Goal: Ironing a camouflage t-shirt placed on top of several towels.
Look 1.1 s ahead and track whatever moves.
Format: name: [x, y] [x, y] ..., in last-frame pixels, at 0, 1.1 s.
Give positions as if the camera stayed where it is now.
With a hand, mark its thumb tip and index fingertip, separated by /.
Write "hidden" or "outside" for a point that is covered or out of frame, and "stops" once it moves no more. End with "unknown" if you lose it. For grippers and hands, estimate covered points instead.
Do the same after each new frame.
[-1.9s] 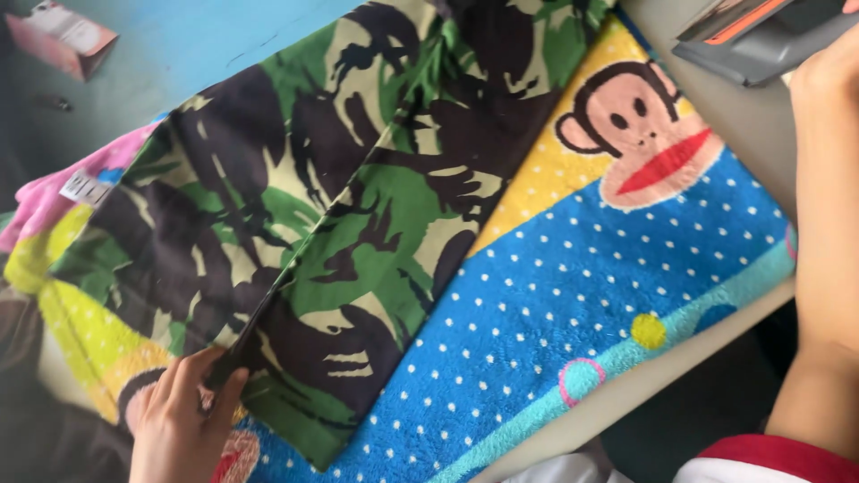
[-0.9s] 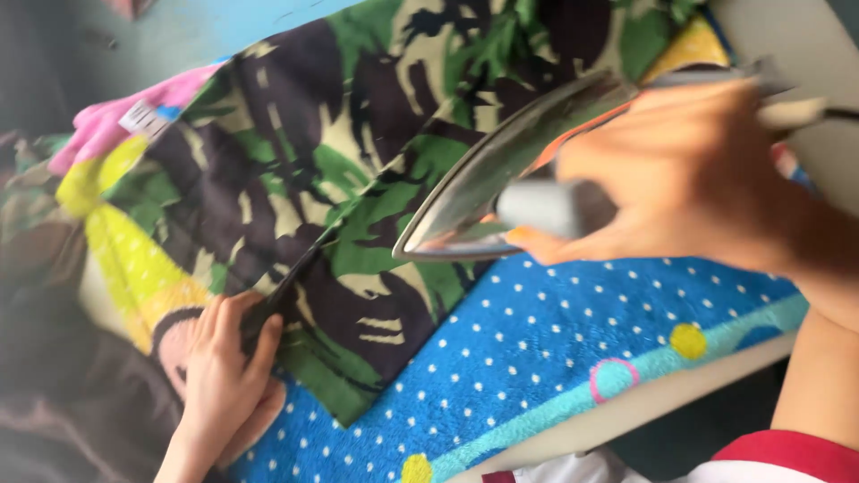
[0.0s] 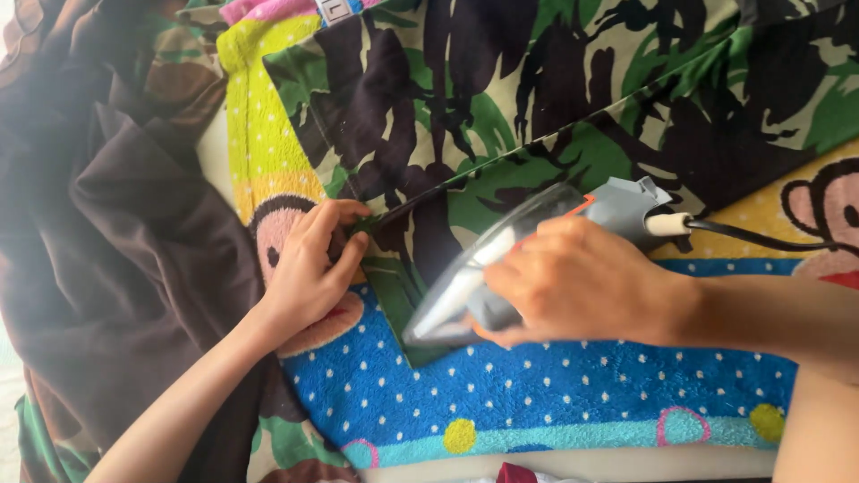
grey and orange electric iron: [530, 262] [561, 259]
right hand: [486, 331]/[519, 278] [510, 319]/[543, 275]

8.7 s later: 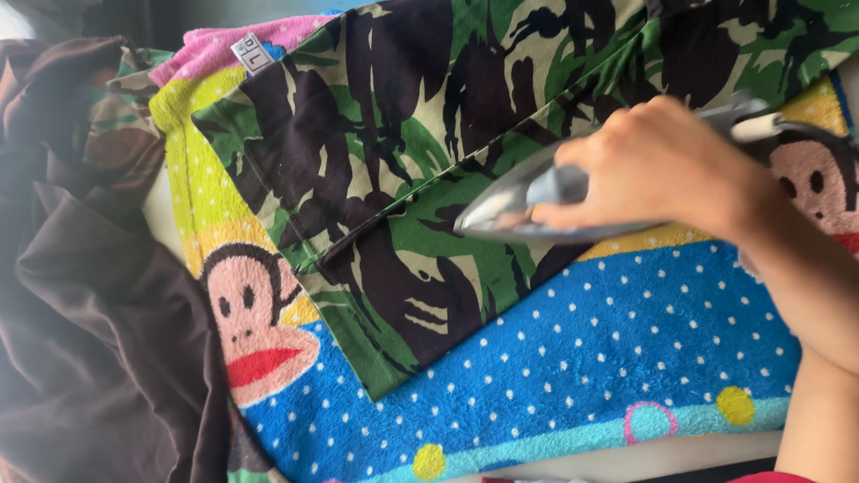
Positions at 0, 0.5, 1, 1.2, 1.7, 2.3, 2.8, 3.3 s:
grey and orange electric iron: [591, 181] [552, 211] [538, 253] [639, 156] [644, 174] [663, 148] [592, 206] [503, 278]
right hand: [535, 218]/[573, 174] [491, 243]/[536, 203] [493, 311]/[526, 266] [587, 176]/[626, 140] [606, 217]/[633, 181] [609, 174]/[637, 135] [534, 257]/[576, 219] [468, 359]/[483, 304]

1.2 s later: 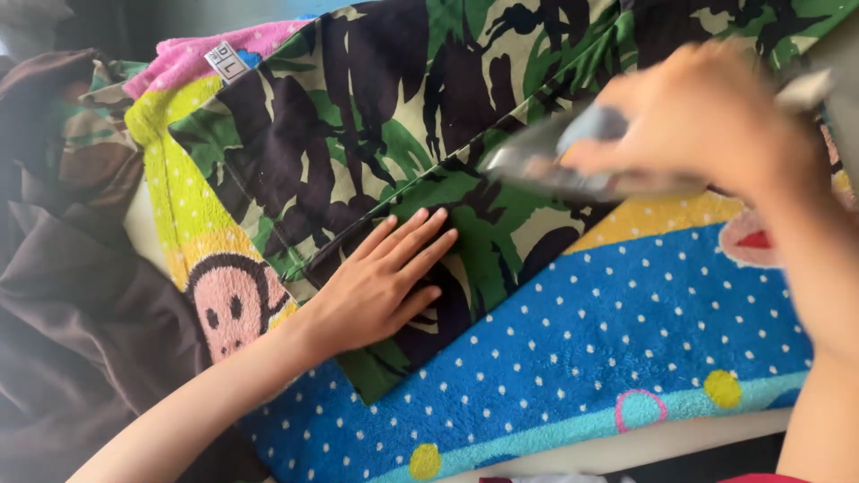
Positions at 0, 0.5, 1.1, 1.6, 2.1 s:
grey and orange electric iron: [624, 141] [630, 159] [647, 132] [577, 192] [491, 268]
left hand: [432, 287]/[447, 230] [438, 318]/[438, 218] [424, 357]/[428, 221] [400, 372]/[411, 235] [343, 300]/[338, 201]
right hand: [573, 163]/[611, 124] [593, 203]/[619, 167] [595, 160]/[622, 119] [522, 246]/[563, 206] [459, 351]/[472, 295]

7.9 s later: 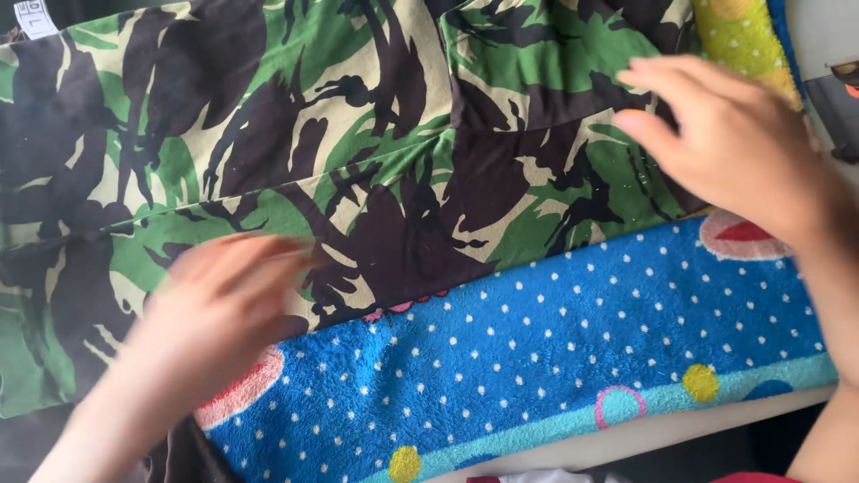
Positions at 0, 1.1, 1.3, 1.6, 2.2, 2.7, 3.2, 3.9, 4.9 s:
camouflage t-shirt: [336, 168] [341, 166] [342, 163] [354, 138] [353, 148] stops
left hand: [290, 310]/[312, 258] [485, 31]/[441, 2] [481, 43]/[470, 34] [507, 205]/[511, 171] [516, 197]/[517, 189] [517, 193]/[532, 133] [461, 128]/[475, 73] [472, 119]/[484, 67] [516, 220]/[542, 151]

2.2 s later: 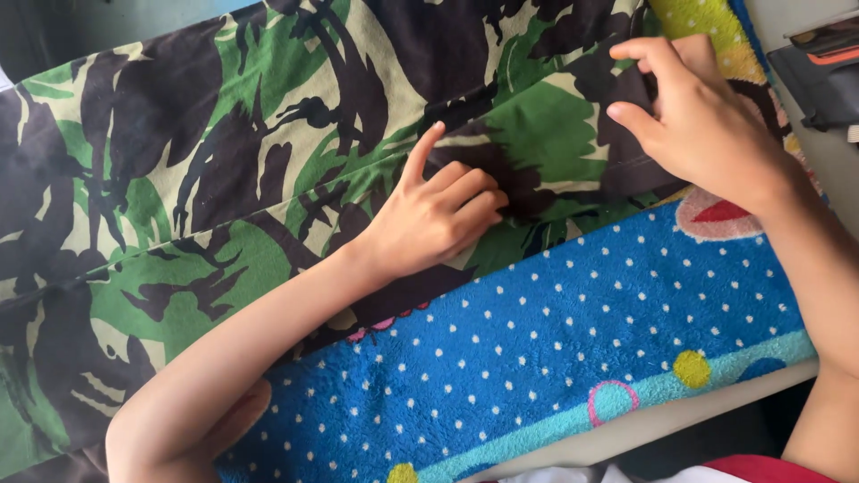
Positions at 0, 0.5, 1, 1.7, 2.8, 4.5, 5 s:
grey and orange electric iron: [821, 74] [821, 74] [821, 74] [821, 74] [821, 74] [691, 150] [597, 137]
left hand: [491, 213]/[491, 204] [492, 207]/[500, 147] [428, 149]/[437, 92] [439, 140]/[446, 85] [494, 235]/[512, 164] [460, 230]/[478, 181] [452, 224]/[461, 189]
right hand: [614, 117]/[625, 52] [526, 182]/[520, 103] [536, 108]/[533, 41] [489, 138]/[477, 78] [685, 153]/[741, 66] [658, 170]/[693, 128] [545, 151]/[605, 105]

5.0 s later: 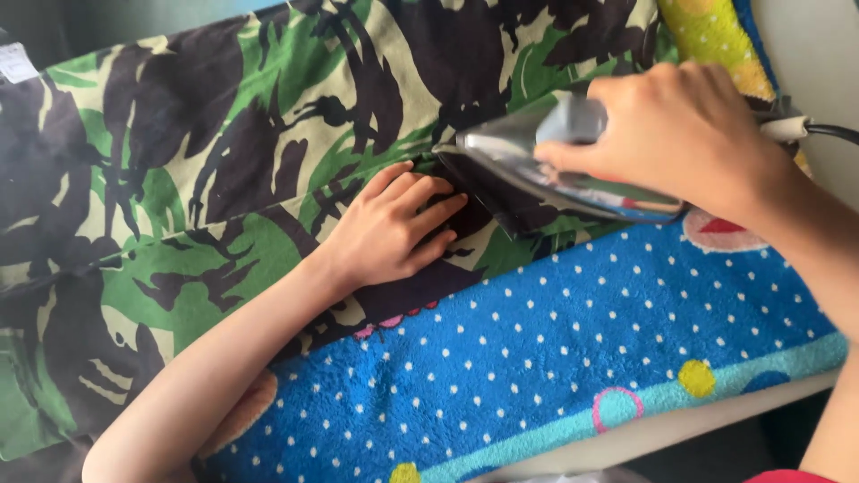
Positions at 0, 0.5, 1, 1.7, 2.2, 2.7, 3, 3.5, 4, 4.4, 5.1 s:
grey and orange electric iron: [597, 154] [584, 168] [574, 165] [596, 141] [593, 155] [587, 158] [593, 163] [595, 155] [576, 164] [593, 201] [606, 161]
left hand: [451, 234]/[461, 200] [428, 196]/[426, 184] [430, 198]/[428, 181] [422, 209]/[426, 183] [416, 214]/[436, 162] [419, 215]/[440, 172] [419, 212]/[437, 174] [416, 209]/[431, 175] [411, 203]/[420, 182] stops
right hand: [546, 165]/[608, 121] [542, 178]/[602, 129] [540, 179]/[606, 136] [559, 125]/[621, 96] [563, 155]/[626, 121] [557, 160]/[622, 114] [561, 169]/[615, 125] [559, 165]/[615, 126] [538, 157]/[597, 112] [571, 212]/[627, 166] [575, 169]/[634, 119]

